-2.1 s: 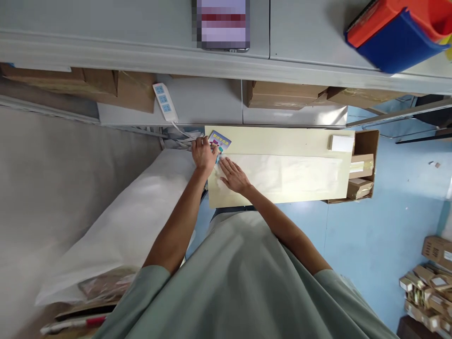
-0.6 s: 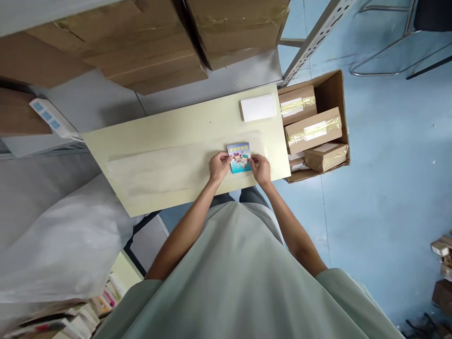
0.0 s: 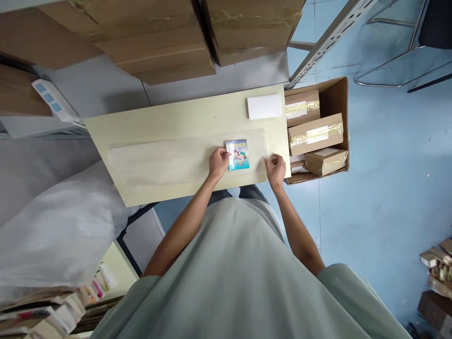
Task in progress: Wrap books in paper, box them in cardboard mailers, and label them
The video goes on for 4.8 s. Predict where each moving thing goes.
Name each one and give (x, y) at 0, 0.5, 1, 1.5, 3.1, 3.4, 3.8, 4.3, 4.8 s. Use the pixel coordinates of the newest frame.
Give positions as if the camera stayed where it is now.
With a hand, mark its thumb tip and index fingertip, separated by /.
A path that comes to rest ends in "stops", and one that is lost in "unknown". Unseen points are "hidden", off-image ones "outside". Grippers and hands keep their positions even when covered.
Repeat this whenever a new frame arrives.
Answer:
small colorful book: (237, 154) (235, 154) (235, 151) (236, 155) (219, 158) (215, 156) (217, 155) (229, 154) (211, 154)
white translucent wrapping sheet: (189, 160) (176, 162) (174, 162) (174, 158) (160, 156) (158, 153) (162, 151) (180, 166) (176, 169)
left hand: (228, 153)/(228, 153) (224, 154)/(225, 154) (230, 159)/(227, 158) (226, 161)/(229, 158) (221, 169)/(220, 173) (213, 174)/(208, 173) (210, 165)/(210, 150) (221, 167)/(225, 153) (204, 171)/(203, 158)
right hand: (266, 157)/(271, 157) (238, 160)/(239, 164) (232, 170)/(230, 167) (243, 146)/(246, 145) (219, 139)/(220, 142) (218, 138)/(216, 140) (227, 146)/(228, 137) (236, 153)/(240, 152) (207, 163)/(208, 160)

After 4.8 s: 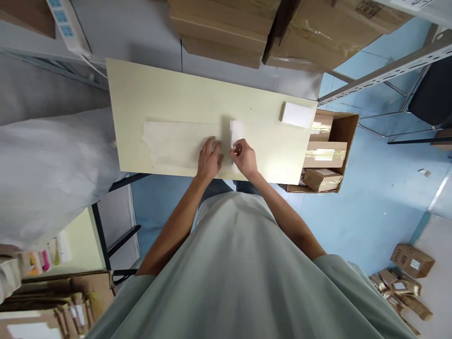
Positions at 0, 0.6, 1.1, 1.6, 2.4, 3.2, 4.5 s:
small colorful book: (237, 142) (229, 145) (255, 150) (246, 142) (243, 150) (252, 145) (246, 148)
white translucent wrapping sheet: (194, 146) (190, 146) (220, 146) (223, 139) (220, 145) (240, 142) (243, 144)
left hand: (222, 156)/(224, 144) (221, 156)/(219, 144) (244, 160)/(248, 147) (225, 155)/(226, 143) (232, 158)/(236, 140) (236, 159)/(239, 147) (237, 162)/(242, 151)
right hand: (231, 149)/(232, 146) (236, 148)/(236, 144) (261, 151)/(262, 152) (241, 153)/(240, 149) (250, 153)/(253, 152) (253, 153)/(254, 150) (250, 158)/(249, 155)

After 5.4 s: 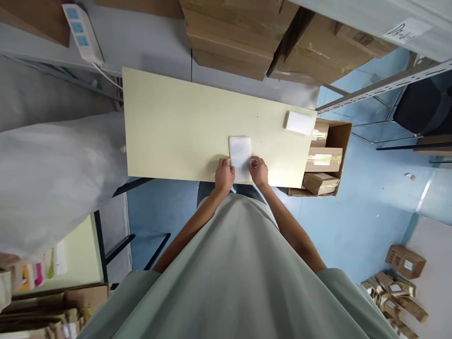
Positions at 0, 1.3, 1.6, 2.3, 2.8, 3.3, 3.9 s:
small colorful book: (240, 157) (149, 112) stops
white translucent wrapping sheet: (240, 157) (149, 112) stops
left hand: (232, 167)/(233, 160) (115, 152)/(123, 141) (64, 225)/(68, 209) outside (75, 332)/(37, 336) outside outside
right hand: (250, 163)/(250, 158) (154, 138)/(153, 129) (109, 194)/(107, 178) outside outside outside outside

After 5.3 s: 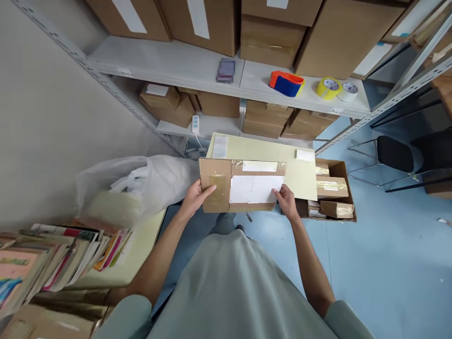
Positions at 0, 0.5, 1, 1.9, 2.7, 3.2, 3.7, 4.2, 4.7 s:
small cardboard mailer box: (242, 186) (258, 159) (266, 156) (270, 155) (267, 149) (263, 156) stops
left hand: (217, 185)/(215, 178) (249, 149)/(232, 138) unknown
right hand: (274, 189)/(274, 188) (282, 164)/(283, 169) (289, 154)/(290, 157) (298, 152)/(290, 154) (289, 146)/(285, 151) (279, 150)/(282, 154) (285, 151)/(285, 152) (281, 152)/(284, 153) (283, 150)/(281, 154)

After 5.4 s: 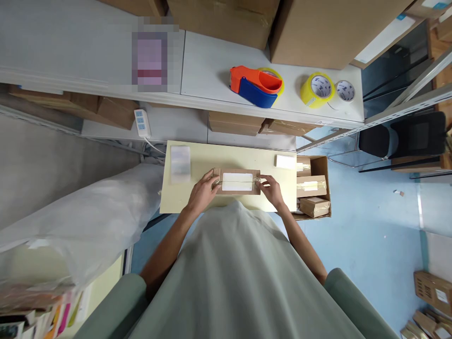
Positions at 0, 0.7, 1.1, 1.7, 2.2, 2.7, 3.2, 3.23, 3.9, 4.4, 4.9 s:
small cardboard mailer box: (237, 182) (234, 182) (234, 182) (234, 182) (234, 182) (234, 182) (225, 180) (226, 179) (228, 179) (226, 182) (232, 184)
orange and blue tape dispenser: (256, 87) (255, 87) (250, 107) (240, 144) (221, 166) (234, 196) (230, 189) (229, 188) (219, 186) (222, 189) (225, 193)
left hand: (219, 184)/(221, 179) (218, 132)/(224, 131) (185, 126)/(197, 124) (159, 152)/(156, 130) (165, 165)/(168, 164) (188, 176)/(197, 178) (206, 177)/(208, 180) (207, 177)/(209, 180) (215, 178)/(216, 179) (215, 192)/(215, 172) (221, 190)/(224, 180)
right hand: (257, 181)/(256, 178) (251, 103)/(259, 87) unknown

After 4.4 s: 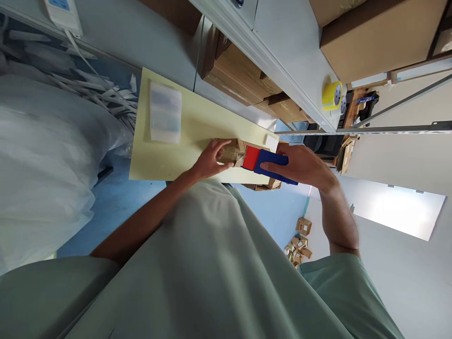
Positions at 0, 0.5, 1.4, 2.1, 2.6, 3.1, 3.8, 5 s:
small cardboard mailer box: (235, 153) (238, 156) (248, 158) (249, 156) (248, 156) (249, 157) (249, 158) (291, 170)
orange and blue tape dispenser: (267, 163) (267, 167) (264, 163) (265, 162) (267, 162) (286, 164) (271, 163) (313, 65)
left hand: (230, 162)/(230, 142) (232, 162)/(236, 151) (231, 162)/(230, 150) (241, 164)/(231, 146) (245, 169)/(247, 145) (240, 168)/(247, 146) (240, 169)/(248, 148) (321, 119)/(343, 84)
right hand: (258, 164)/(273, 163) (259, 169)/(276, 169) (262, 164)/(267, 161) (265, 162)/(263, 158) (265, 163)/(261, 156) (282, 165)/(288, 170) (271, 165)/(274, 164) (308, 78)/(316, 63)

